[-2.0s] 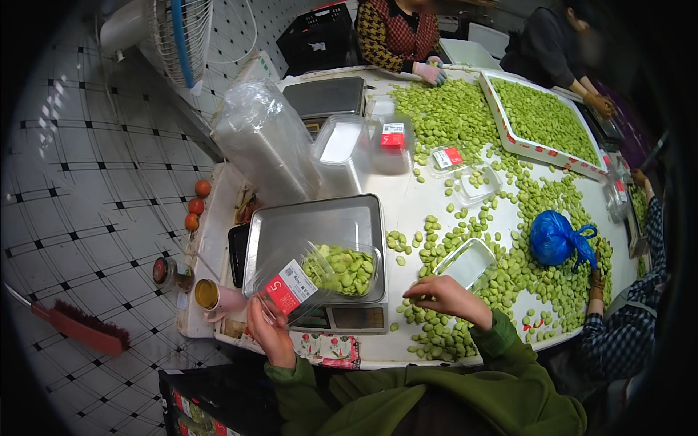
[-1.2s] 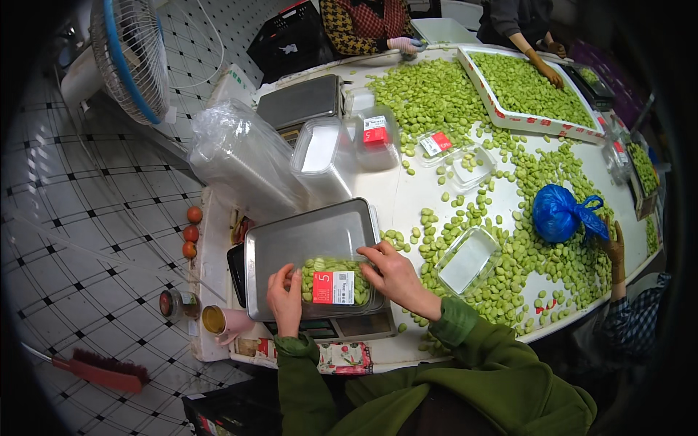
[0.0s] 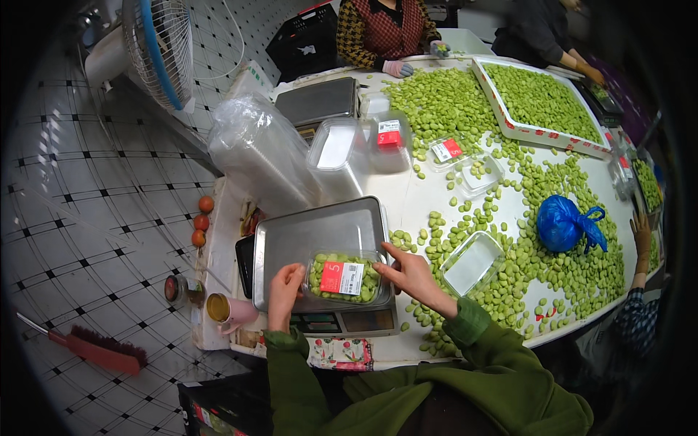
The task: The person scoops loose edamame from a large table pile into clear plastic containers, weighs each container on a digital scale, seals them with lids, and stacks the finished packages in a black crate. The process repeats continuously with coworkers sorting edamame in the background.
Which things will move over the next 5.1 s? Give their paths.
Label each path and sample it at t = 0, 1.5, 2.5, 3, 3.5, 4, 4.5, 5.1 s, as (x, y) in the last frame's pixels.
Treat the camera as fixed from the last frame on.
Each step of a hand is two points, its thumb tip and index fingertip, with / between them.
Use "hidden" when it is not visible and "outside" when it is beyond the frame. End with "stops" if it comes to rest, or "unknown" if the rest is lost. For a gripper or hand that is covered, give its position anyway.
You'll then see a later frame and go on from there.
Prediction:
clear plastic container filled with beans: (344, 280) outside outside outside stops
clear lid with red and white label: (342, 278) outside outside outside stops
left hand: (302, 268)/(303, 269) outside outside outside outside outside outside/(490, 414) (444, 310)/(441, 286)
right hand: (377, 266)/(381, 251) (371, 362)/(341, 352) (371, 361)/(348, 351) (371, 361)/(349, 350) (370, 361)/(349, 349) (371, 368)/(347, 356) (444, 343)/(436, 335) (493, 319)/(496, 308)

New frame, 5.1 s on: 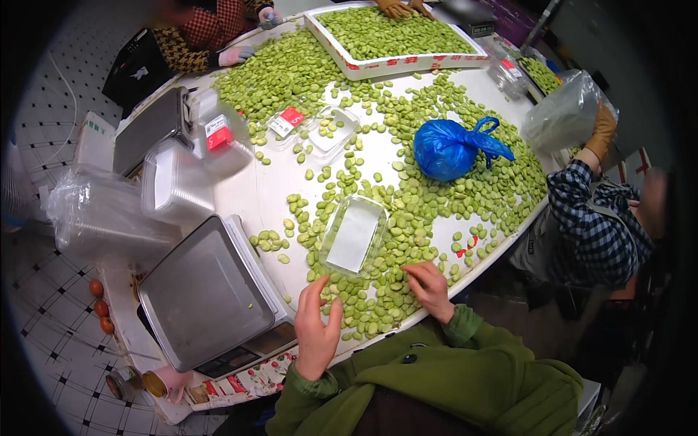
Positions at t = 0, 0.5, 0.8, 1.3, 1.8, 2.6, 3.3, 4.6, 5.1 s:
clear plastic container with white pad: (353, 234) (354, 231) (309, 223) (239, 263) (252, 245) (313, 230) stops
left hand: (341, 302)/(325, 278) (362, 279)/(361, 268) (319, 281)/(318, 272) (260, 318)/(255, 313) (270, 301)/(265, 297) (345, 276)/(334, 263) (274, 353)/(270, 354) (279, 356)/(282, 366) (270, 357)/(276, 367)
right hand: (408, 278)/(406, 266) (417, 205)/(419, 189) (377, 247)/(373, 229) (337, 175)/(336, 165) (318, 262)/(314, 254) (393, 279)/(380, 257) (402, 282)/(404, 259) (427, 267)/(423, 251) (421, 266)/(418, 250)

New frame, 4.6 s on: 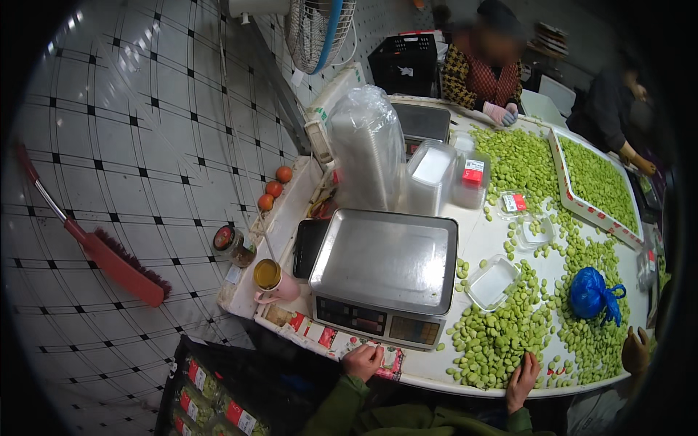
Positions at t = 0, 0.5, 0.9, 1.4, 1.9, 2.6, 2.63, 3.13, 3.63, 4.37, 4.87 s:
stack of clear containers in a plastic sleeve: (366, 149) (366, 149) (366, 149) (367, 150) (353, 148) (346, 136) (348, 135) (362, 117) (422, 131) (491, 256) (540, 304)
left hand: (379, 347)/(372, 356) (374, 342)/(368, 352) (344, 301)/(351, 317) (365, 108)/(350, 90) (312, 103)/(306, 98) (273, 97)/(265, 92) (274, 98)/(266, 94) (242, 112)/(234, 105) (128, 138)/(129, 125) (398, 155)/(405, 156) (481, 254)/(491, 235)
right hand: (521, 368)/(528, 354) (519, 364)/(526, 351) (519, 366)/(526, 353) (517, 374)/(525, 359) (516, 384)/(524, 367) (513, 381)/(521, 365) (513, 381)/(521, 365) (512, 376)/(521, 362) (503, 356)/(512, 340) (519, 337)/(514, 317) (514, 389)/(522, 377)

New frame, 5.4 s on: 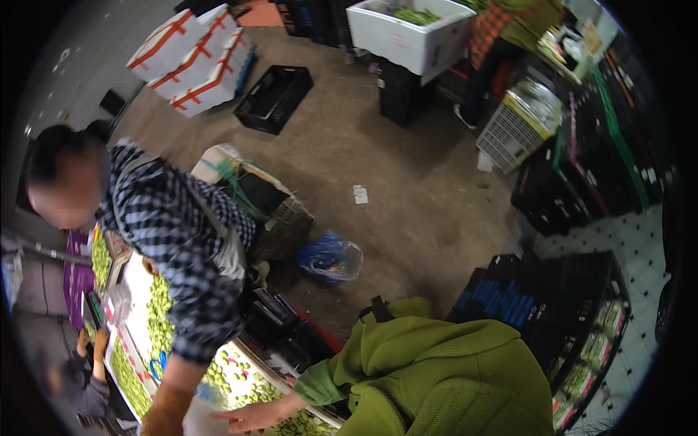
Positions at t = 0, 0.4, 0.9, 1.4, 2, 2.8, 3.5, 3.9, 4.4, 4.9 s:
stack of clear containers in a plastic sleeve: (202, 416) (107, 304) stops
handful of green beans: hidden hidden hidden (316, 424) (295, 432) (293, 434) outside outside outside outside
left hand: (249, 418)/(240, 412) (236, 425)/(230, 416) outside (345, 430)/outside outside (296, 435)/(289, 432) outside outside outside outside
right hand: (230, 429)/(214, 415) (244, 417)/(240, 418) (292, 386)/(265, 377) (337, 411)/(300, 416) (283, 413)/(258, 412) (288, 429)/(281, 427) outside (276, 433)/(272, 433) (315, 416)/(308, 425) outside

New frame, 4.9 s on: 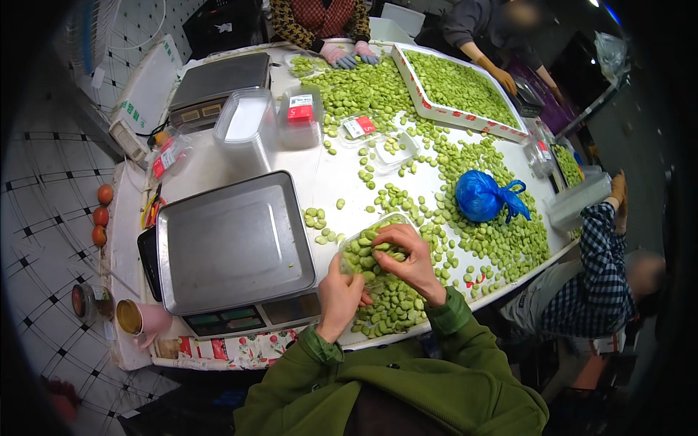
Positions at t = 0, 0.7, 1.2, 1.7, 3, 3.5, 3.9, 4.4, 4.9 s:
clear plastic container with white pad: (374, 249) (271, 260) (231, 247) stops
clear lid with red and white label: (359, 128) (359, 128) (359, 128) (367, 127) (247, 368) (270, 361) (282, 348) (284, 325) (232, 244)
handful of green beans: (369, 250) (268, 264) (227, 250) stops
left hand: (359, 275)/(342, 253) (249, 300)/(234, 276) (270, 311)/(257, 296) (303, 351)/(301, 338) (214, 372)/(202, 359) (235, 360)/(227, 345) (246, 346)/(241, 330) (244, 333)/(232, 315) (208, 282)/(194, 271)
right hand: (382, 254)/(381, 244) (367, 208)/(359, 201) (389, 211)/(385, 202) (358, 145)/(355, 133) (241, 257)/(219, 240) (245, 231)/(230, 223) (370, 246)/(357, 239) (335, 265)/(325, 260) (255, 209)/(249, 194)

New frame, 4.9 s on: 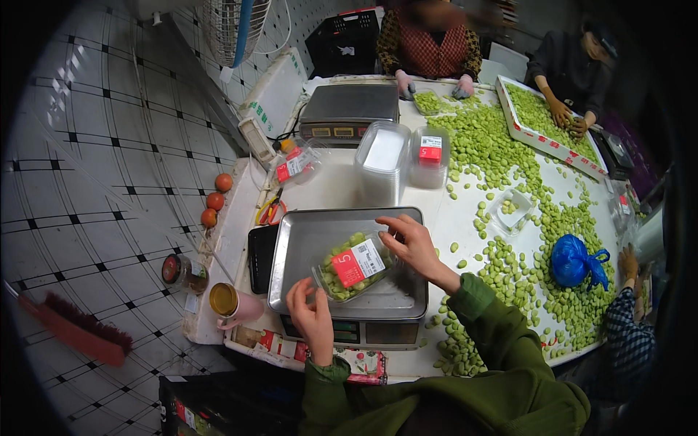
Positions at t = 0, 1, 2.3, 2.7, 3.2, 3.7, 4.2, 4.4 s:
clear plastic container with white pad: (353, 267) (372, 327) outside outside hidden hidden hidden hidden
clear lid with red and white label: (357, 264) (362, 337) outside outside hidden hidden hidden hidden
clear plastic container with white pad: (384, 149) (384, 149) (384, 149) (384, 149) (384, 149) (374, 153) (389, 152) (381, 233)
handful of green beans: (351, 268) (367, 328) outside hidden hidden hidden hidden hidden
left hand: (320, 292)/(308, 278) (325, 338)/(319, 334) outside outside outside outside (343, 376)/(344, 370) (351, 361)/(353, 356)
right hand: (383, 238)/(379, 222) (397, 279)/(391, 266) outside (373, 391)/(365, 387) (384, 361)/(377, 356) (376, 177)/(379, 176) (392, 189)/(396, 187) (400, 269)/(402, 264)

